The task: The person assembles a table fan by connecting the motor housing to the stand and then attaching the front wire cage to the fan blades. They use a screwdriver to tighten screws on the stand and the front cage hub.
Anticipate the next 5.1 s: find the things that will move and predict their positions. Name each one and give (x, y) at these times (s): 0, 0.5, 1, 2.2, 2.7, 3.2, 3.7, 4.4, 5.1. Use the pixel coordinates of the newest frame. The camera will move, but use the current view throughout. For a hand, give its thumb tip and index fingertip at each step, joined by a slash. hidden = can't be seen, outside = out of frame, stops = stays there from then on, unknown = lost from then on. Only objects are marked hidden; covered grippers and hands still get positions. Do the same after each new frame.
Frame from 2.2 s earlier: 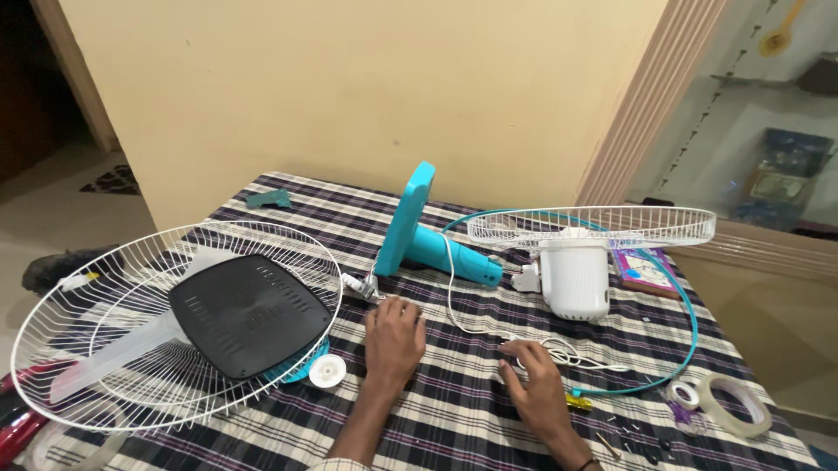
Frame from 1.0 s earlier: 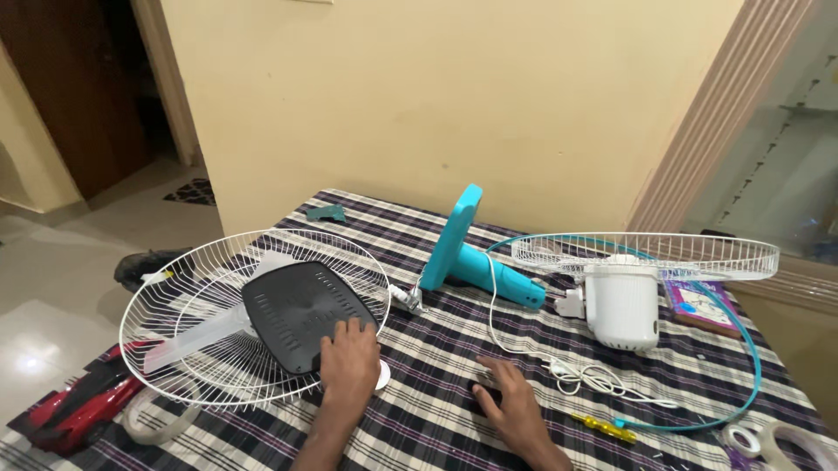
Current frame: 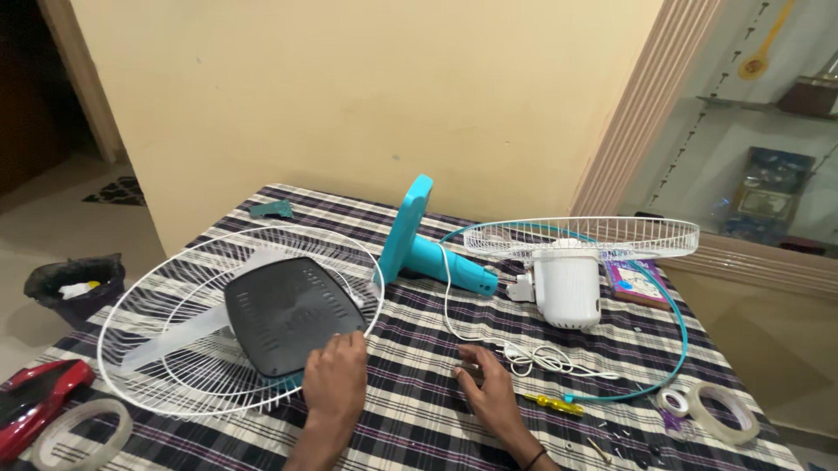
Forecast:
black plastic base plate: (293, 314) (306, 310) (306, 310) (397, 311) (575, 369) (687, 403) (700, 393) (680, 378) (672, 359)
white wire front cage: (242, 321) (264, 318) stops
translucent three-blade propeller: (223, 318) (255, 303) stops
left hand: (352, 350)/(356, 349) (324, 311)/(302, 307) (280, 333)/(239, 320) (339, 319)/(329, 291) (511, 350)/(506, 333) (611, 389)/(601, 359) (608, 374)/(601, 354) (608, 379)/(607, 346) (598, 376)/(595, 334)
right hand: (456, 370)/(461, 349) (424, 356)/(428, 334) (361, 324)/(366, 304) (448, 310)/(446, 296) (631, 374)/(619, 357) (743, 437)/(741, 424) (753, 426)/(749, 414) (722, 405)/(736, 403) (669, 379)/(695, 364)

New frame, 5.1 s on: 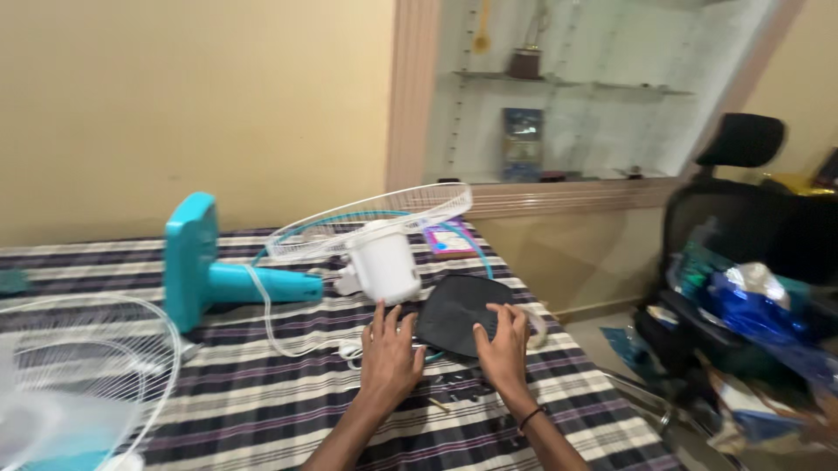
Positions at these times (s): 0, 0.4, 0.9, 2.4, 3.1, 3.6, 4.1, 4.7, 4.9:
black plastic base plate: (462, 315) (480, 327) stops
white wire front cage: (46, 392) (46, 392) (46, 392) outside outside outside outside outside outside
translucent three-blade propeller: (26, 406) (26, 406) (26, 406) (43, 327) (84, 282) (110, 324) (118, 338) (62, 362) (64, 377)
left hand: (422, 350)/(410, 313) (307, 340)/(285, 304) (73, 435)/(33, 422) outside outside outside outside outside outside
right hand: (477, 327)/(491, 307) (325, 344)/(335, 313) (160, 374)/(164, 351) (149, 355)/(142, 355) (179, 339)/(171, 337) (204, 370)/(197, 361) (209, 367)/(210, 358) (176, 373)/(171, 357) (159, 396)/(168, 379)

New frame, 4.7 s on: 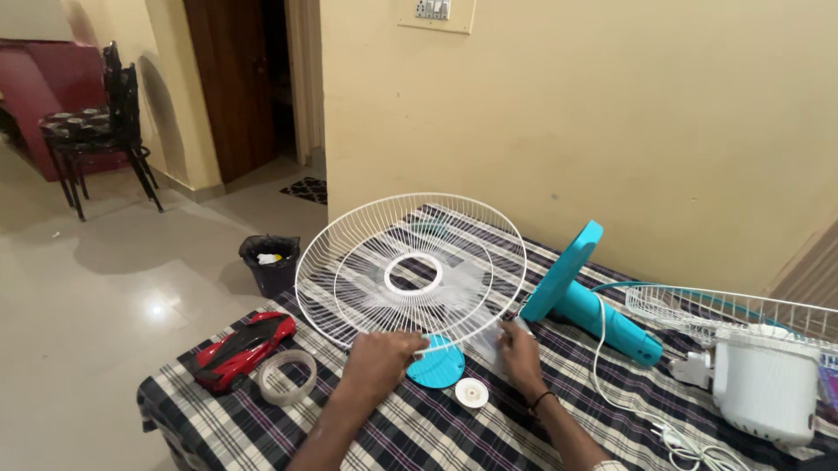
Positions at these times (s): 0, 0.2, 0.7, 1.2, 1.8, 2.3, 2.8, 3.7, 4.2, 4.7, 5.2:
white wire front cage: (414, 273) (419, 283) (418, 282) (457, 289) (593, 337) outside (775, 463) (703, 355) (696, 353) (716, 457) outside
round blue hub cap: (436, 362) (436, 362) (428, 358) (493, 368) (621, 431) outside outside stops
white motor housing with rear cage: (766, 379) (766, 379) (766, 379) (766, 379) (766, 379) (766, 379) (766, 379) (767, 349) (766, 346) (776, 349) (776, 349)
left hand: (418, 359)/(426, 348) (423, 367)/(433, 356) (422, 369)/(430, 356) (448, 386)/(467, 375) (550, 468)/(570, 464) outside outside (594, 457)/(624, 457) (598, 458)/(622, 456) outside outside
right hand: (501, 337)/(501, 323) (491, 348)/(502, 340) (430, 392)/(437, 382) (516, 377)/(508, 370) (651, 466)/(649, 440) outside outside (784, 451)/(765, 424) (802, 437)/(757, 414) outside outside

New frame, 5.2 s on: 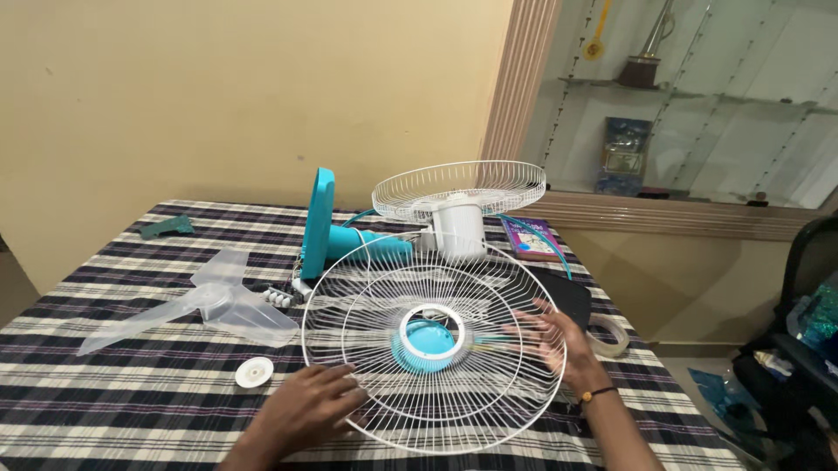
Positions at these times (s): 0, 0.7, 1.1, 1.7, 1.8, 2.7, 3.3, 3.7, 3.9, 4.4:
white wire front cage: (432, 335) (422, 342) (429, 339) (426, 345) (425, 344) (423, 344) (415, 348) stops
left hand: (354, 429)/(366, 394) (416, 333)/(425, 326) (427, 355)/(426, 345) (424, 362)/(422, 345) (424, 362)/(421, 345) (416, 367)/(420, 347) (404, 366)/(418, 358) (397, 366)/(408, 369) (397, 371)/(406, 370) (405, 377)/(403, 372)
right hand: (545, 308)/(532, 301) (533, 326)/(524, 315) (538, 319)/(527, 311) (521, 304)/(535, 279) (500, 309)/(512, 284) (523, 315)/(525, 292) (523, 322)/(519, 290) (526, 323)/(521, 291) (527, 323)/(521, 291) (531, 308)/(518, 313)

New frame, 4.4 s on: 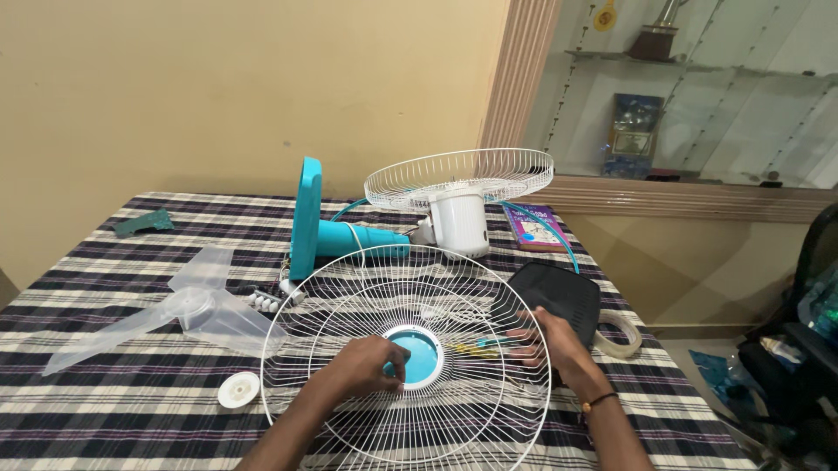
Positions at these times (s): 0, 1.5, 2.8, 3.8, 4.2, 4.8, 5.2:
yellow screwdriver: (473, 349) (566, 322) (519, 319) (520, 322) (521, 324) (519, 319) (512, 317)
right hand: (535, 313)/(521, 317) (576, 330)/(580, 328) (537, 316)/(534, 315) (537, 320)/(536, 318) (539, 321)/(537, 320) (534, 316)/(534, 315) (528, 313)/(527, 312)

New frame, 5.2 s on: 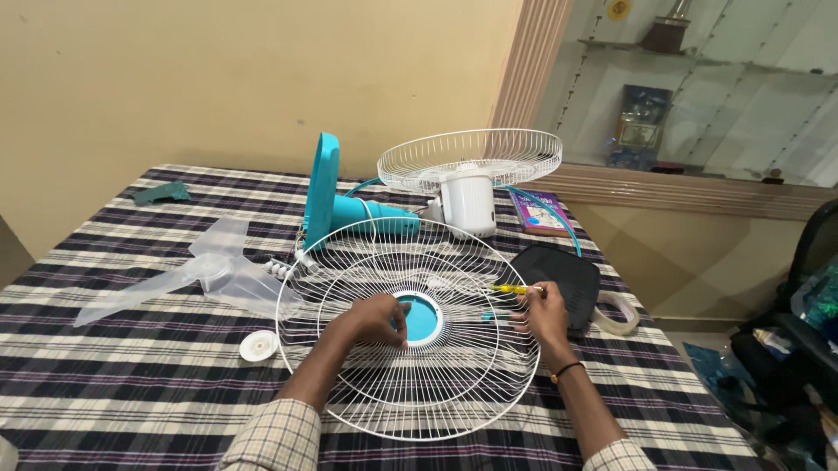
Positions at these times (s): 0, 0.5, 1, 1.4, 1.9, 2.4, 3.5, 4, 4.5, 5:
yellow screwdriver: (516, 289) (517, 288) (519, 294) (519, 294) (518, 294) (520, 296) (525, 304) (524, 308) (523, 302) (518, 297)
left hand: (399, 350)/(401, 342) (399, 350)/(401, 342) (399, 350)/(395, 333) (390, 355)/(391, 344) (385, 355)/(394, 346) (382, 353)/(399, 331) (392, 347)/(400, 337) (386, 352)/(414, 344) (393, 358)/(413, 334) (386, 356)/(414, 341)
right hand: (531, 289)/(530, 288) (529, 288)/(531, 288) (536, 295)/(536, 296) (537, 295)/(535, 298) (534, 295)/(533, 297) (537, 298)/(534, 302) (543, 306)/(540, 311) (542, 312)/(537, 315) (540, 304)/(535, 309) (538, 297)/(532, 301)

